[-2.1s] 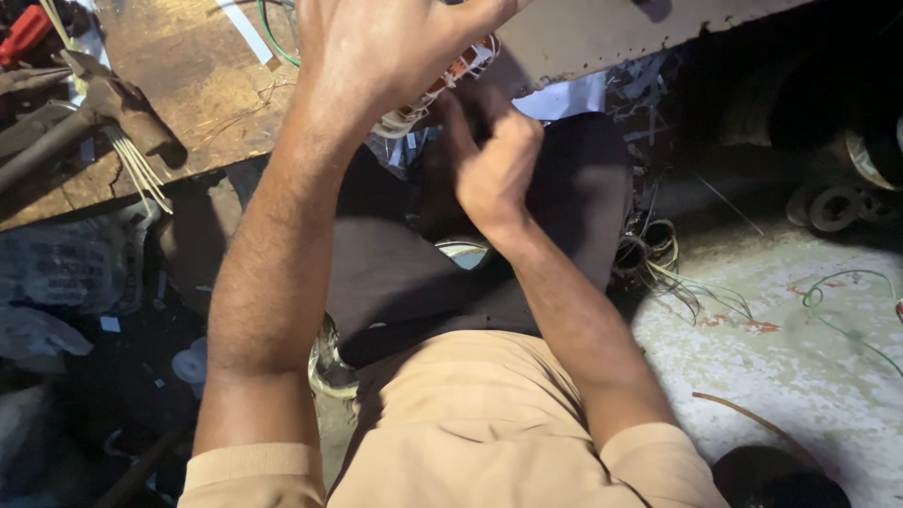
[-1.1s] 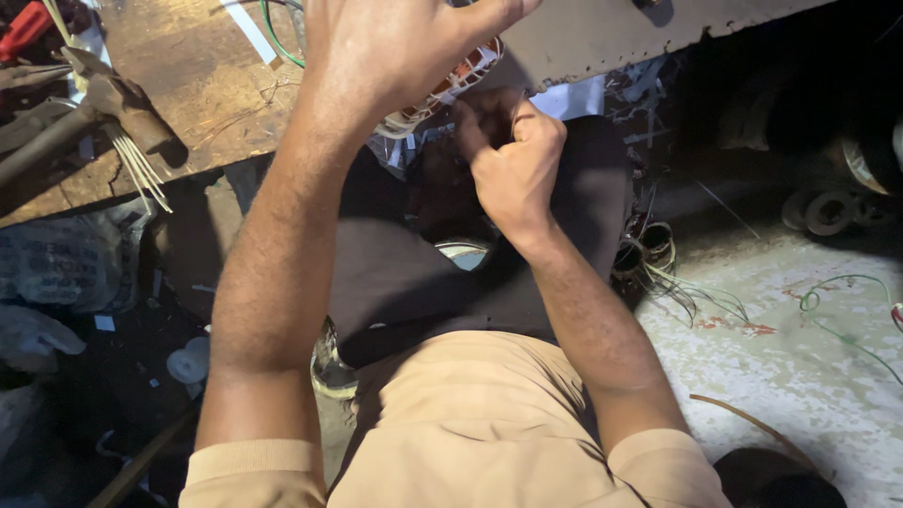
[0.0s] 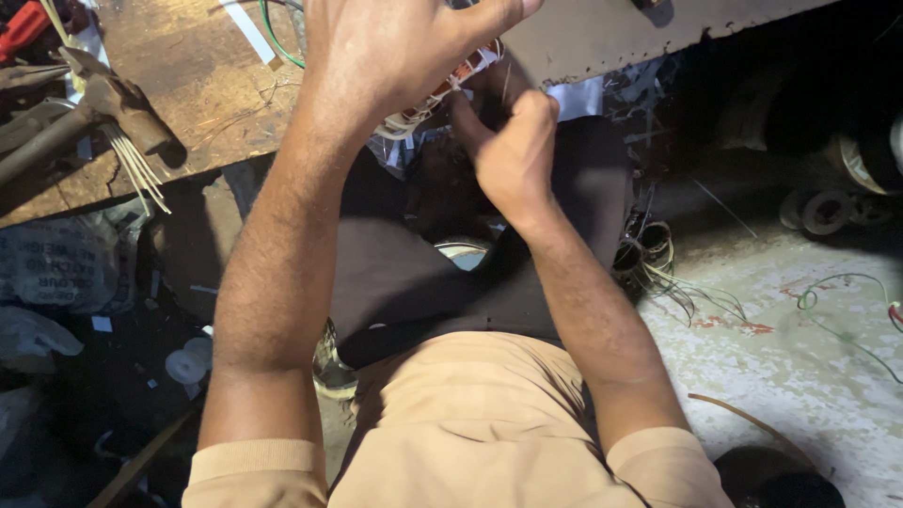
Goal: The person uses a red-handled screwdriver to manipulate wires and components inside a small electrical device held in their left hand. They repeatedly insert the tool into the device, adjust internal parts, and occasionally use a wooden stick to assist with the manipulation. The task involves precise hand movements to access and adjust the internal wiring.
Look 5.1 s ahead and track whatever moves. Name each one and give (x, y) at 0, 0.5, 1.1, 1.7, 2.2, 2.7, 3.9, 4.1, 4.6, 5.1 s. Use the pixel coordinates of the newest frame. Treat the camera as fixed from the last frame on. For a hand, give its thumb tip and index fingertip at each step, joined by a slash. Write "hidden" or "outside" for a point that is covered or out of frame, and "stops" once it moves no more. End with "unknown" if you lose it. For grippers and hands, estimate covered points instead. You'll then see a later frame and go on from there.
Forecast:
motor stator with copper windings: (432, 62) (402, 55) (399, 56) (373, 66) (394, 89) (401, 99) (418, 129) (421, 129) (425, 134) (427, 104)
red-handled screwdriver: (505, 93) (526, 340) (508, 294) (470, 158) hidden hidden hidden hidden hidden (484, 170)
left hand: (523, 8)/outside (451, 10)/(416, 1) (455, 30)/(403, 9) (405, 37)/outside (445, 85)/(413, 25) (449, 96)/(420, 32) (446, 91)/(440, 65) (448, 99)/(451, 69) (442, 99)/(457, 78) (472, 88)/(446, 39)
right hand: (451, 91)/(458, 76) (560, 363)/(563, 381) (487, 253)/(472, 234) (466, 166)/(458, 141) (465, 168)/(455, 159) (468, 176)/(459, 173) (472, 190)/(465, 196) (475, 192)/(467, 196) (465, 195)/(455, 173) (462, 169)/(472, 175)

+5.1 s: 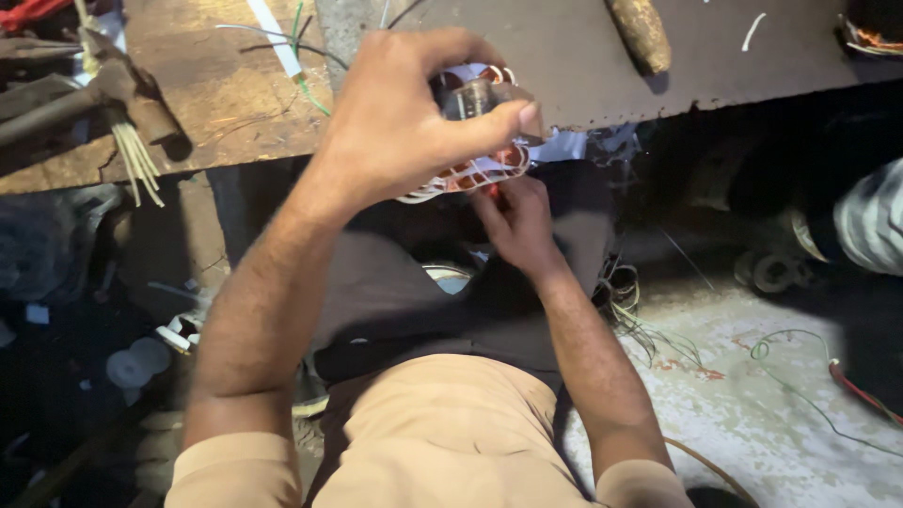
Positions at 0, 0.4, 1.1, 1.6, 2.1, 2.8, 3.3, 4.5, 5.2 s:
motor stator with copper windings: (471, 124) (457, 86) (457, 65) (452, 59) (456, 59) (459, 63) (460, 57) (461, 55) (470, 58)
red-handled screwdriver: (492, 190) hidden hidden (511, 154) (496, 142) (489, 130) hidden (501, 137) (508, 125)
left hand: (521, 116)/(494, 68) (509, 78)/(473, 38) (516, 49)/(468, 15) (512, 49)/(461, 11) (514, 44)/(470, 19) (533, 39)/(498, 21) (538, 34)/(492, 48) (534, 29)/outside (544, 35)/outside
right hand: (472, 188)/(481, 194) (504, 196)/(501, 194) (619, 372)/(624, 405) (472, 124)/(483, 121) (469, 125)/(476, 105) (458, 117)/(470, 84) (455, 115)/(469, 85) (468, 112)/(475, 91) (483, 114)/(496, 114)

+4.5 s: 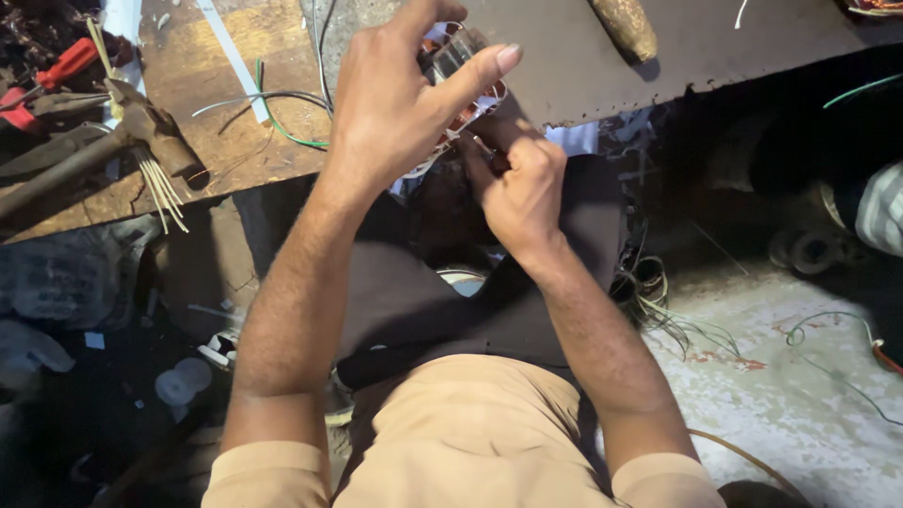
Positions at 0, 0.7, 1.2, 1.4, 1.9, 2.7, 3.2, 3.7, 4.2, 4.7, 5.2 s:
red-handled screwdriver: (494, 155) (501, 143) (515, 129) (513, 126) (497, 128) (505, 134) (509, 138) (589, 263) (542, 240) (504, 221) (491, 179)
left hand: (510, 54)/(460, 19) (519, 59)/(473, 20) (520, 62)/(473, 17) (523, 59)/(480, 21) (523, 56)/(481, 32) (516, 41)/(488, 39) (508, 49)/(491, 43) (510, 69)/(462, 50) (501, 88)/(461, 47) (502, 107)/(456, 40) (504, 97)/(457, 36)
right hand: (461, 135)/(465, 115) (476, 134)/(488, 133) (469, 130)/(492, 135) (469, 129)/(483, 119) (466, 129)/(471, 101) (471, 132)/(467, 118) (477, 127)/(486, 106) (541, 249)/(535, 247) (578, 348)/(576, 370) (491, 230)/(504, 196) (491, 193)/(490, 176)

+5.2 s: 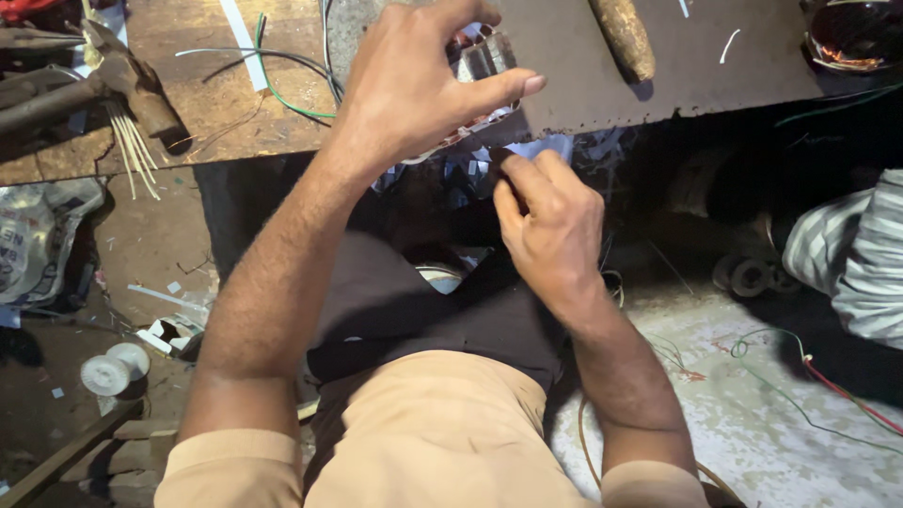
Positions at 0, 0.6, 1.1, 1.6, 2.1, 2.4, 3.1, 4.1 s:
motor stator with copper windings: (468, 76) (477, 78) (479, 79) (480, 82) (482, 89) (480, 79) (477, 61) (482, 65)
red-handled screwdriver: (502, 167) (502, 163) (510, 159) (510, 171) (506, 196) (550, 367) (523, 163) (501, 140)
left hand: (530, 87)/(487, 20) (536, 88)/(490, 19) (539, 87)/(492, 25) (536, 93)/(503, 28) (534, 96)/(496, 40) (536, 81)/(486, 45) (529, 74)/(471, 51) (540, 70)/(483, 47)
right hand: (500, 181)/(503, 163) (499, 174)/(505, 158) (504, 168)/(505, 137) (486, 166)/(513, 152) (479, 172)/(505, 167) (581, 358)/(625, 371) (484, 140)/(497, 137) (462, 134)/(484, 119)

